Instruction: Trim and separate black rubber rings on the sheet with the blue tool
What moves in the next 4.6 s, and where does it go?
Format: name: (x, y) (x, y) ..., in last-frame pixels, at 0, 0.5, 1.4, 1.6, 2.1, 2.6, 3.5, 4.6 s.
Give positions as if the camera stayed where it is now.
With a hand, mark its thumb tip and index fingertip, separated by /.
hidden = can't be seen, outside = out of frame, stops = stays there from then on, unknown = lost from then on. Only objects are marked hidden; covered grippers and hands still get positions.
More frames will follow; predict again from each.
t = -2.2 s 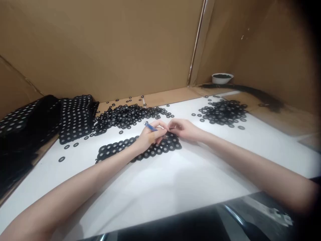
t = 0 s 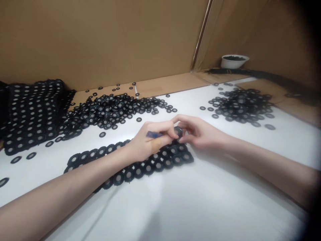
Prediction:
blue trimming tool: (154, 135) (156, 135) (146, 133) (154, 140) (156, 140) (157, 139) (159, 140) (157, 137)
left hand: (173, 137)/(173, 142) (172, 139)/(173, 145) (172, 136)/(172, 140) (179, 144)/(179, 149) (179, 144)/(178, 151) (177, 146)/(176, 152) (179, 150)/(179, 155) (180, 147)/(179, 149)
right hand: (181, 140)/(171, 130) (183, 138)/(170, 129) (181, 151)/(165, 127) (181, 151)/(166, 128) (180, 150)/(168, 131) (181, 150)/(166, 132) (182, 150)/(165, 133) (184, 163)/(168, 136)

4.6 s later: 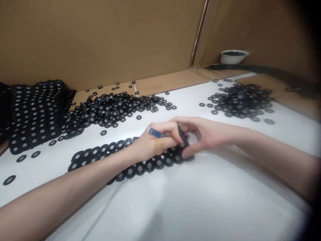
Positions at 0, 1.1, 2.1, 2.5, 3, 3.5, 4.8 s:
left hand: (179, 143)/(178, 144) (184, 147)/(181, 151) (182, 147)/(180, 150) (182, 146)/(179, 150) (183, 147)/(180, 149) (180, 148)/(180, 153) (182, 149)/(179, 152)
right hand: (183, 158)/(168, 133) (185, 155)/(164, 131) (186, 155)/(165, 134) (185, 154)/(165, 135) (186, 154)/(176, 140) (185, 156)/(162, 134) (185, 156)/(168, 138)

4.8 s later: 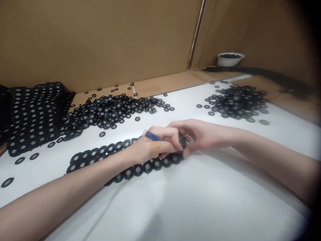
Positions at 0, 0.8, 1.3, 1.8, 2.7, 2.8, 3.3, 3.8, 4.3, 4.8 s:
blue trimming tool: (152, 137) (158, 142) (150, 133) (140, 125) (142, 125) (142, 125) (143, 127) (147, 129) (150, 131) (151, 132)
left hand: (179, 149)/(176, 152) (178, 151)/(181, 157) (178, 146)/(176, 149) (166, 128)/(166, 133) (167, 128)/(168, 132) (168, 128)/(169, 132) (169, 128)/(169, 132) (172, 131)/(173, 135) (174, 134)/(174, 137) (173, 135)/(175, 138)
right hand: (183, 156)/(166, 139) (182, 154)/(163, 138) (184, 156)/(175, 142) (182, 156)/(163, 135) (173, 149)/(160, 137) (172, 147)/(161, 137) (172, 147)/(161, 137) (172, 148)/(161, 138) stops

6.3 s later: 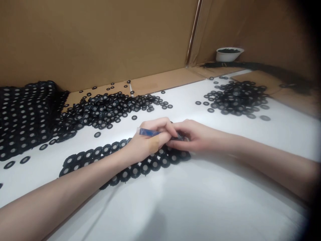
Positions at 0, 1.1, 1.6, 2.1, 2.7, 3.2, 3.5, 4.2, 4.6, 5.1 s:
right hand: (169, 145)/(162, 141) (169, 145)/(162, 142) (170, 145)/(165, 143) (170, 145)/(166, 143) (170, 145)/(170, 144) stops

